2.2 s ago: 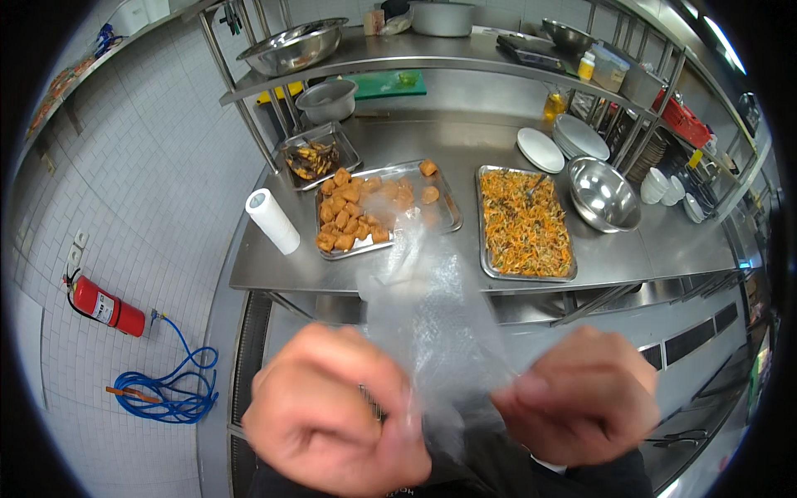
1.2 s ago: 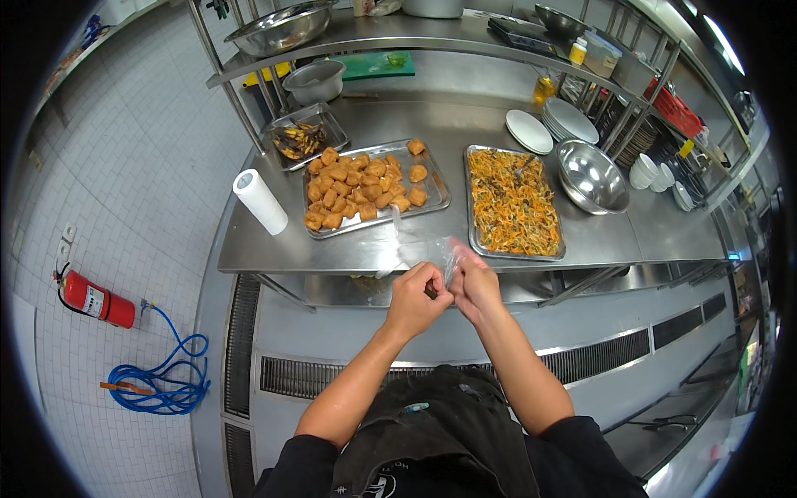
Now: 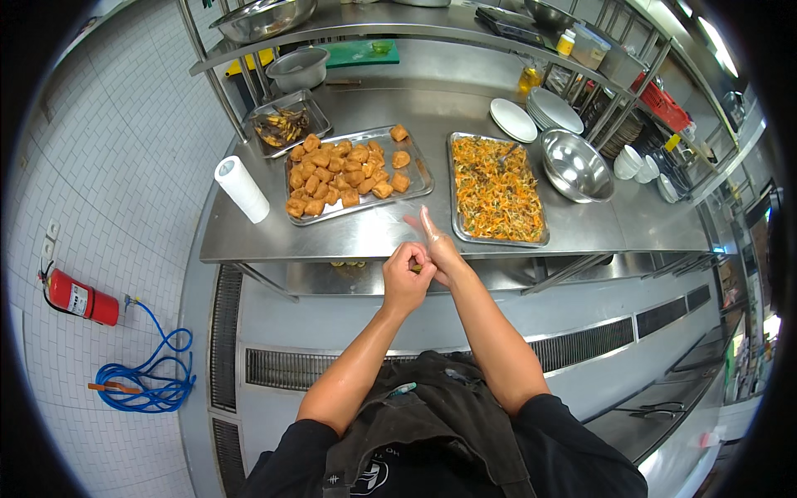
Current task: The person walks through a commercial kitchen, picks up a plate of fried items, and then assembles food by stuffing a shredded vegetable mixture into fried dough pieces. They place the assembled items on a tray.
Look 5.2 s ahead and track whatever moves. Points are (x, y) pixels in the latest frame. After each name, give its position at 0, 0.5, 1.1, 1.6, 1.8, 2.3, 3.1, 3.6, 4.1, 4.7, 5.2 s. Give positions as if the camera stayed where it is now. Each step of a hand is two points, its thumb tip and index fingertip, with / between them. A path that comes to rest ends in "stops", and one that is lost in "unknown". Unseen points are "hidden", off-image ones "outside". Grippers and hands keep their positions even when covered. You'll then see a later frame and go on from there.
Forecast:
left hand: (427, 261)/(419, 262) (431, 260)/(424, 259) (438, 265)/(430, 264) (444, 263)/(435, 263) (443, 264)/(435, 264) (457, 271)/(435, 253) (454, 272)/(449, 279) (457, 283)/(450, 287) (449, 254)/(445, 252) (433, 260)/(439, 257) (463, 254)/(510, 253)
right hand: (428, 207)/(407, 218) (441, 201)/(408, 213) (444, 199)/(419, 201) (441, 198)/(435, 205) (451, 196)/(450, 193) (500, 198)/(458, 187) (507, 205)/(467, 186) (490, 201)/(466, 197) (430, 209)/(455, 186) (530, 210)/(475, 180) (541, 212)/(477, 160)

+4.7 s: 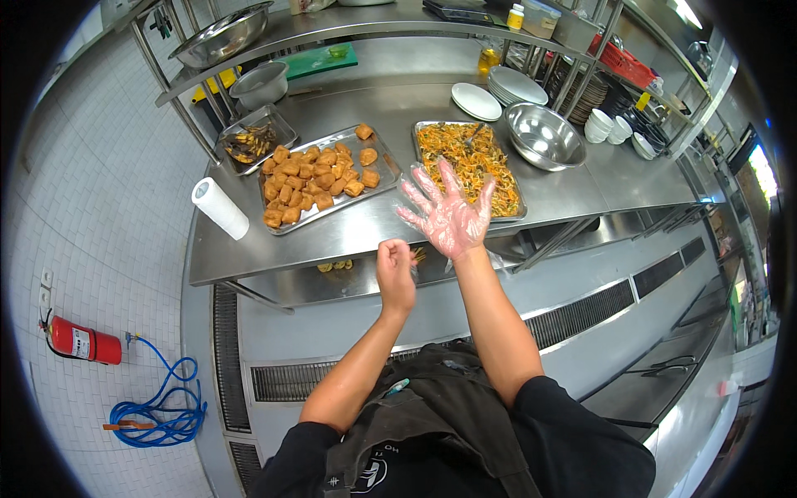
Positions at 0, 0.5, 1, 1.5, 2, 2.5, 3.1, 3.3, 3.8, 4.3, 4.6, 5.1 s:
fried tofu puff: (364, 131) (364, 131) (364, 131) (364, 131) (364, 131) (364, 131) (364, 131) (364, 131) (364, 131) (361, 142) (366, 141) (384, 160)
fried tofu puff: (367, 157) (367, 157) (367, 157) (367, 157) (367, 157) (367, 157) (367, 157) (367, 157) (352, 146) (326, 148) hidden hidden
left hand: (407, 246)/(414, 242) (433, 233)/(481, 227) (446, 320)/(432, 320) (459, 260)/(449, 268) (398, 312)/(394, 315) (258, 171)/(254, 165) (231, 115)/(228, 104) (337, 127)/(331, 124) (353, 153)/(355, 143) (319, 156)/(305, 141) (359, 141)/(363, 138) (374, 157)/(390, 166)
right hand: (496, 182)/(438, 162) (502, 180)/(428, 139) (630, 195)/(564, 95) (541, 183)/(493, 136) (503, 188)/(490, 190) (493, 273)/(491, 266) (473, 198)/(454, 204) (449, 182)/(443, 182) (413, 195)/(413, 200) (364, 144)/(358, 138) (371, 146)/(367, 142) (480, 193)/(482, 196)

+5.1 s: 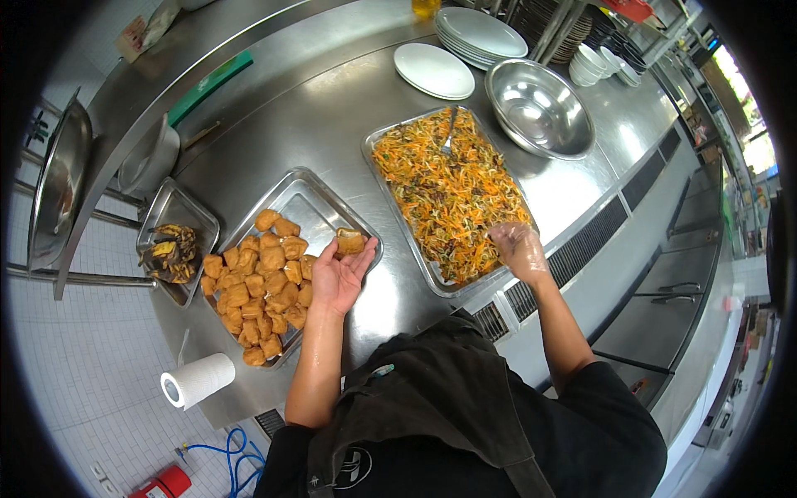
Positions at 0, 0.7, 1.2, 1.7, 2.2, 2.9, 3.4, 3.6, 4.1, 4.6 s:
fried tofu puff: (350, 242) (423, 233) (439, 235) (443, 233) (449, 226) (449, 222) (448, 214) (438, 209) stops
left hand: (333, 237)/(358, 236) (430, 249)/(425, 221) (441, 251)/(441, 223) (443, 245)/(443, 215) (448, 240)/(443, 210) (440, 227)/(438, 204) (433, 224)/(438, 202) (426, 218)/(422, 197) (435, 225)/(426, 200) (433, 228)/(426, 204)
right hand: (488, 237)/(489, 235) (476, 239)/(476, 229) (460, 236)/(455, 226) (462, 230)/(458, 219) (464, 226)/(459, 211) (458, 221)/(457, 216) (457, 212)/(451, 200) (459, 216)/(453, 206) (449, 229)/(460, 219) (446, 233)/(447, 221)

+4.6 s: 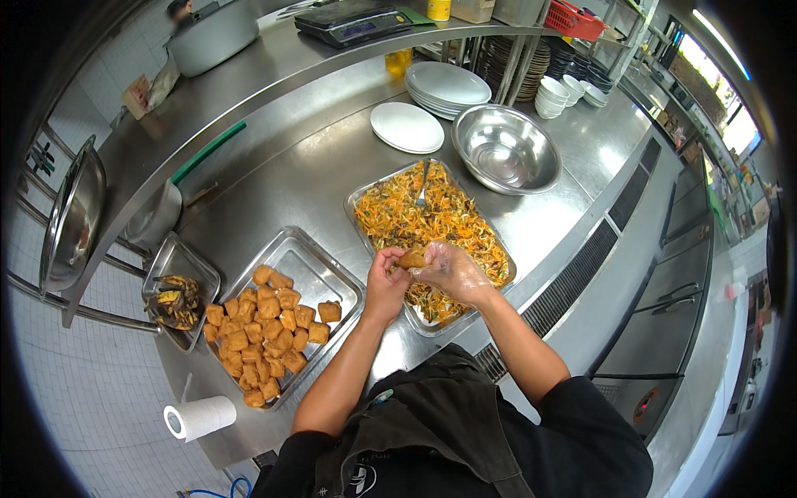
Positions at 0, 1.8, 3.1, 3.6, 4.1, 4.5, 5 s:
fried tofu puff: (412, 259) (419, 273) (421, 259) stops
left hand: (411, 274)/(402, 252) (428, 288)/(421, 262) (418, 269)/(419, 249) (416, 261)/(414, 242) stops
right hand: (420, 276)/(422, 266) (433, 275)/(428, 266) (431, 262)/(435, 256) (433, 258)/(431, 251) (440, 251)/(440, 244) (440, 259)/(433, 247) (431, 264)/(431, 259)

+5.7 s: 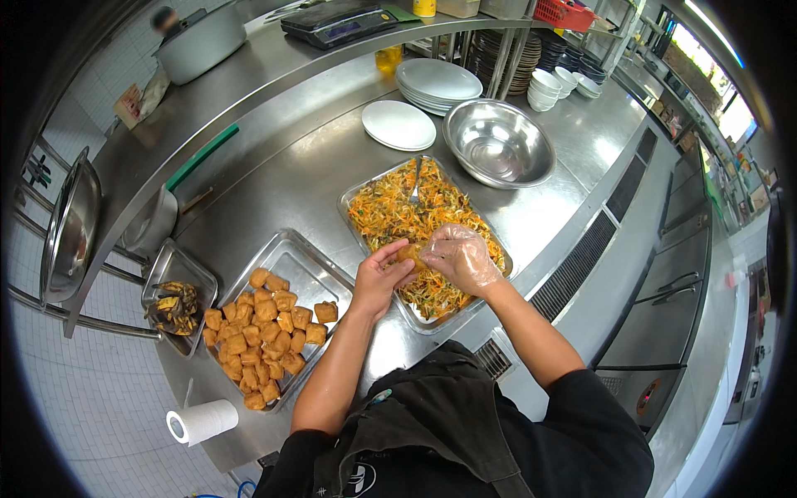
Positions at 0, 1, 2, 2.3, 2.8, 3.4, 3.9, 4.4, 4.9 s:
fried tofu puff: (412, 254) (411, 258) (399, 257) (399, 258) (336, 257) (281, 242) stops
fried tofu puff: (259, 278) (259, 278) (259, 278) (259, 278) (259, 278) (255, 271) (250, 258) (335, 265) (390, 269)
left hand: (411, 264)/(407, 243) (417, 272)/(409, 248) (397, 269)/(390, 249) (393, 269)/(387, 253) (347, 260)/(340, 253) (262, 245)/(253, 245) (255, 258)/(250, 250) (344, 270)/(336, 253) (398, 278)/(389, 255)
right hand: (427, 258)/(426, 253) (430, 259)/(424, 255) (412, 270)/(422, 260) (413, 269)/(423, 264) (405, 242)/(408, 238) (448, 267)/(448, 265) (429, 265)/(431, 262) (459, 269)/(464, 253) (438, 290)/(436, 277)

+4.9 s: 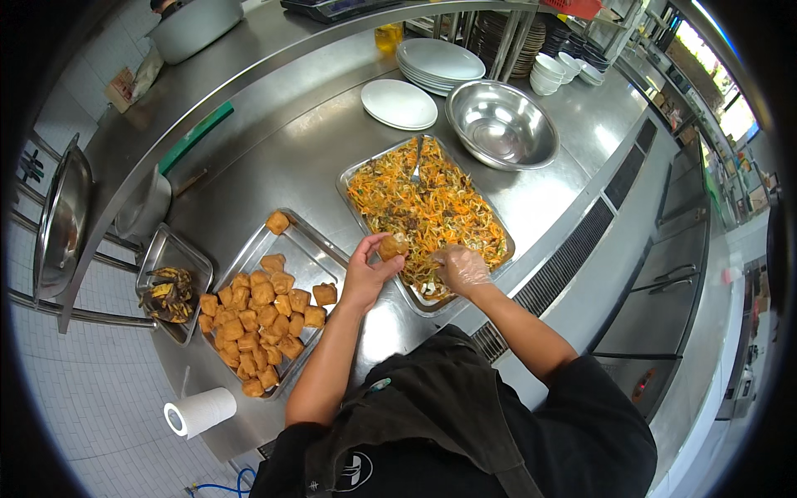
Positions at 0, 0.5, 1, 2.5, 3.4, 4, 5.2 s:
fried tofu puff: (392, 249) (412, 248) (414, 248) (415, 247) (426, 246) (420, 231) (430, 228)
left hand: (400, 258)/(390, 235) (421, 264)/(413, 235) (422, 261)/(417, 230) (418, 258)/(409, 236) (428, 252)/(425, 239) (420, 238)/(414, 222) (421, 231)/(424, 223)
right hand: (439, 271)/(437, 258) (443, 244)/(441, 230) (437, 251)/(436, 246) (451, 235)/(449, 225) (447, 242)/(444, 231) (449, 236)/(441, 219) (444, 222)/(441, 218)

